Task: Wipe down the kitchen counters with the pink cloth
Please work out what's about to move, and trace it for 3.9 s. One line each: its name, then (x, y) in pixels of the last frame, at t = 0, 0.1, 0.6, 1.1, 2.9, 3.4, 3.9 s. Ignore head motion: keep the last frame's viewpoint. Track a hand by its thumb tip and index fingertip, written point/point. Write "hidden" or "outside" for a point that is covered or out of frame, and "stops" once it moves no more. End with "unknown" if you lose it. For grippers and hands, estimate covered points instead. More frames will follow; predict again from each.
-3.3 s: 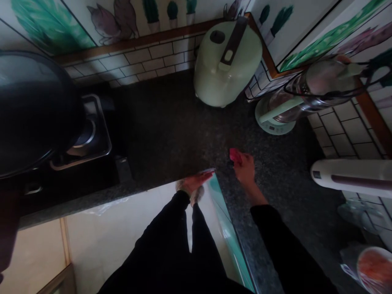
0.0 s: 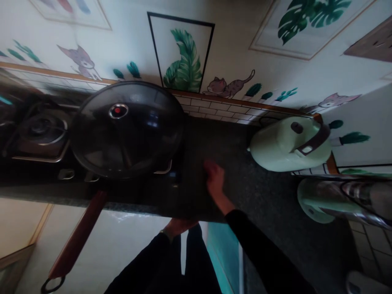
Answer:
pink cloth: (208, 167) (188, 185) (197, 159) (188, 136) (178, 211) (180, 212) (176, 216)
right hand: (211, 175)/(205, 166) (199, 182)/(190, 177) (206, 159)/(198, 153) (193, 134)/(186, 130) (187, 204)/(178, 210) (191, 215)/(179, 210) (185, 218)/(174, 215)

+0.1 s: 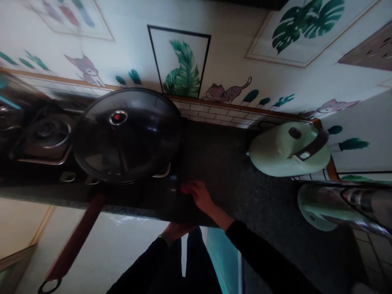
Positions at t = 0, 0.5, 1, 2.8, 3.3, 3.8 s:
pink cloth: (186, 189) (196, 162) (188, 139) (175, 214) (178, 215) (173, 219)
right hand: (198, 185)/(189, 181) (205, 163)/(197, 157) (192, 137)/(186, 133) (185, 208)/(176, 213) (189, 219)/(177, 214) (183, 221)/(172, 219)

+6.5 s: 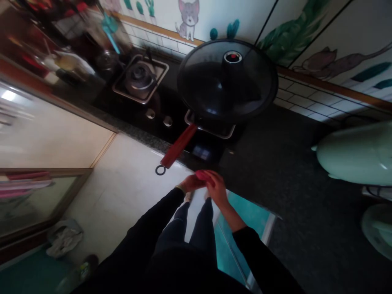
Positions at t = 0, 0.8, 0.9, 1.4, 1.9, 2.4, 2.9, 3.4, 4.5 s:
pink cloth: (203, 176) (180, 158) (177, 156) (148, 140) (171, 153) (155, 144) (140, 137) (120, 127) (92, 116)
left hand: (198, 176)/(205, 174) (167, 167)/(175, 166) (162, 165)/(169, 163) (144, 149)/(152, 149) (139, 147)/(146, 149) (131, 142)/(138, 145) (118, 133)/(122, 137) (115, 132)/(118, 133) unknown

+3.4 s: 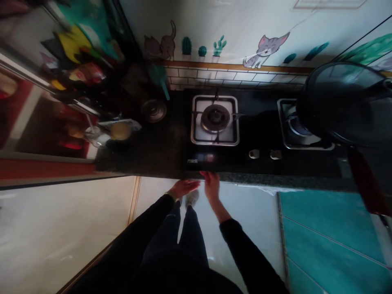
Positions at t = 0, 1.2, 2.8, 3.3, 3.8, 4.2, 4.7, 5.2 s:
pink cloth: (206, 176) (160, 174) (176, 132) (167, 132) (157, 132) (161, 120) (158, 125) hidden
right hand: (210, 177)/(206, 172) (171, 182)/(170, 171) (178, 134)/(184, 127) unknown

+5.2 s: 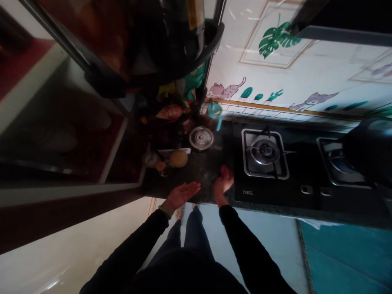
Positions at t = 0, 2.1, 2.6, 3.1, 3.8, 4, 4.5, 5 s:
pink cloth: hidden (200, 163) (200, 163) (198, 156) (197, 147) (196, 144) (207, 153) (198, 159)
small steel pot with lid: (201, 139) (208, 142) (213, 141) (218, 140) stops
left hand: (185, 183)/(194, 183) (190, 174)/(200, 171) (194, 175)/(204, 171) (193, 176)/(202, 172) (186, 181)/(196, 178) (190, 181)/(199, 178) stops

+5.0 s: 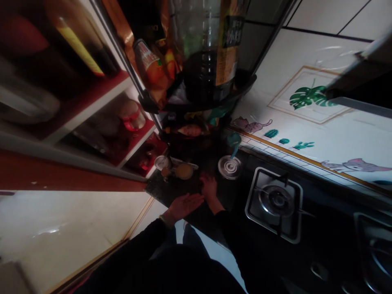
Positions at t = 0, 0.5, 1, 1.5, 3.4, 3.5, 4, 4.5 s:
pink cloth: (204, 177) (205, 173) hidden hidden (196, 196) stops
white printed packet: (185, 162) (185, 162) (185, 162) (185, 162) (183, 163) (184, 164) (201, 222) outside
left hand: (189, 193)/(198, 195) (186, 195)/(195, 196) (182, 197)/(192, 197) (179, 197)/(189, 196) (166, 198)/(177, 201) (166, 197)/(177, 200) (188, 203)/(197, 208) outside
right hand: (205, 183)/(201, 178) (204, 179)/(199, 173) (207, 160)/(204, 157) (205, 165)/(203, 161) (199, 167)/(198, 163) (200, 166)/(198, 164) (219, 245)/(221, 243) outside

